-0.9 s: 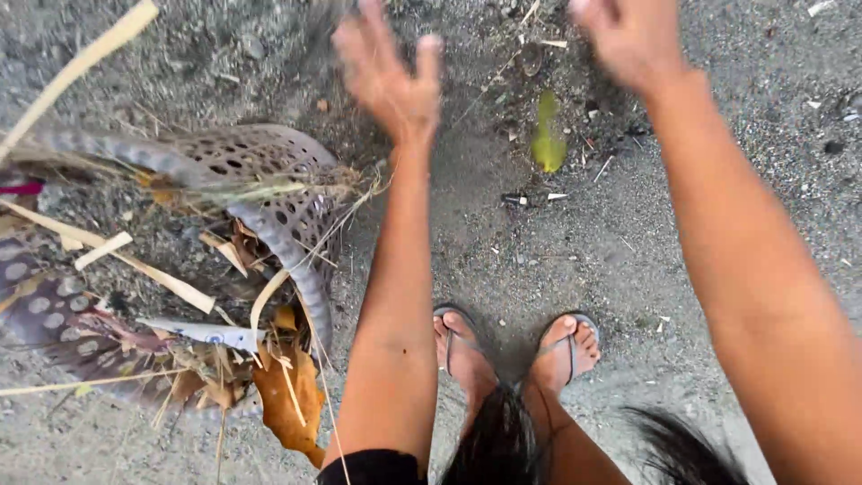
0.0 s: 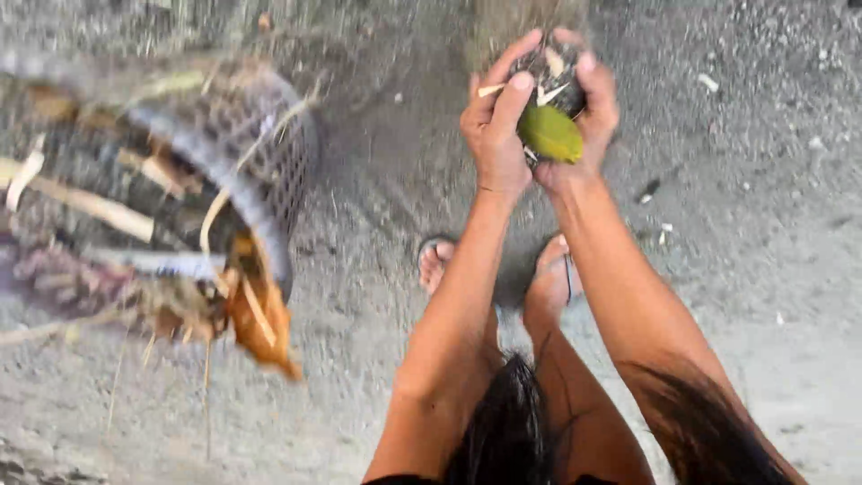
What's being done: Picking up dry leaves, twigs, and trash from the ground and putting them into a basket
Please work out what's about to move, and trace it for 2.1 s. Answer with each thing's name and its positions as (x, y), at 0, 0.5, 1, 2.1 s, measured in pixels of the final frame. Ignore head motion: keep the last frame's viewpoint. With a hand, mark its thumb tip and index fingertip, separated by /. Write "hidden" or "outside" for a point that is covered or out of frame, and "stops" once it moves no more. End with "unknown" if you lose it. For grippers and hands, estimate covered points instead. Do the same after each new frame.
handful of debris with a green leaf: (550, 119) (156, 270) (201, 230) (201, 230)
left hand: (522, 85)/(532, 58) outside (496, 224)/(501, 172) (494, 31)/outside
right hand: (584, 67)/(555, 43) (44, 279)/(10, 229) (494, 205)/(459, 185) outside

